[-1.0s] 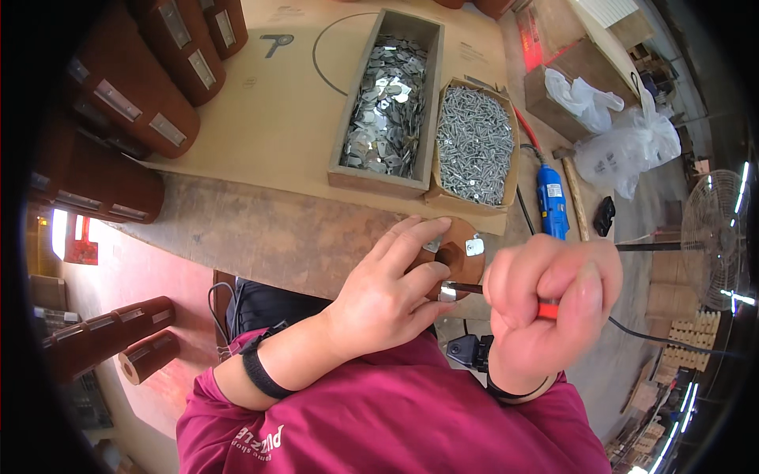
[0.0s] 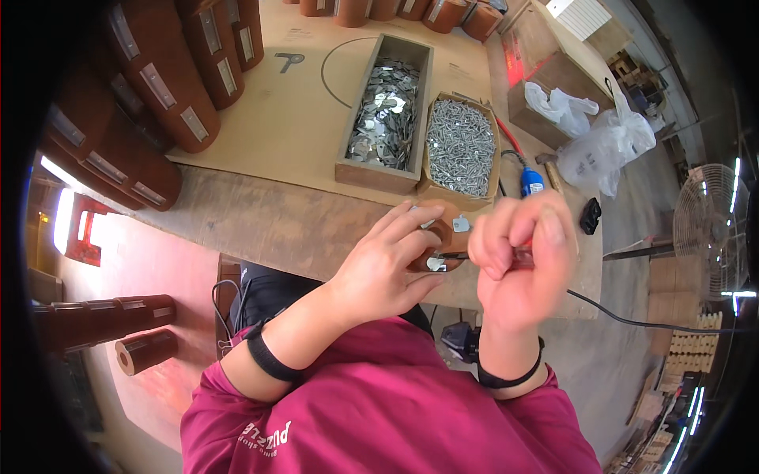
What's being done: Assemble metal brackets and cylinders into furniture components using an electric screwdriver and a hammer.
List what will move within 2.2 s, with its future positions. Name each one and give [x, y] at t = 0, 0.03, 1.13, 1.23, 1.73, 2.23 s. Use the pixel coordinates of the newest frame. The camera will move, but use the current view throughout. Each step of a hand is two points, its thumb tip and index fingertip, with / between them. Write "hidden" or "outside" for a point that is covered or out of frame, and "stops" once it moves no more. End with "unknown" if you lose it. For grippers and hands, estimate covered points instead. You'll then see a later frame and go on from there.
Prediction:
red-handled screwdriver: [496, 254] [496, 246] [495, 249] [497, 249] [498, 256] [499, 239]
left hand: [431, 275]/[438, 244] [432, 276]/[439, 243] [429, 273]/[429, 256] [429, 271]/[428, 257] [420, 266]/[423, 247] [415, 258]/[421, 245]
right hand: [530, 219]/[519, 232] [525, 218]/[515, 233] [544, 210]/[531, 234] [545, 212]/[532, 236] [550, 213]/[530, 238] [497, 236]/[499, 246]

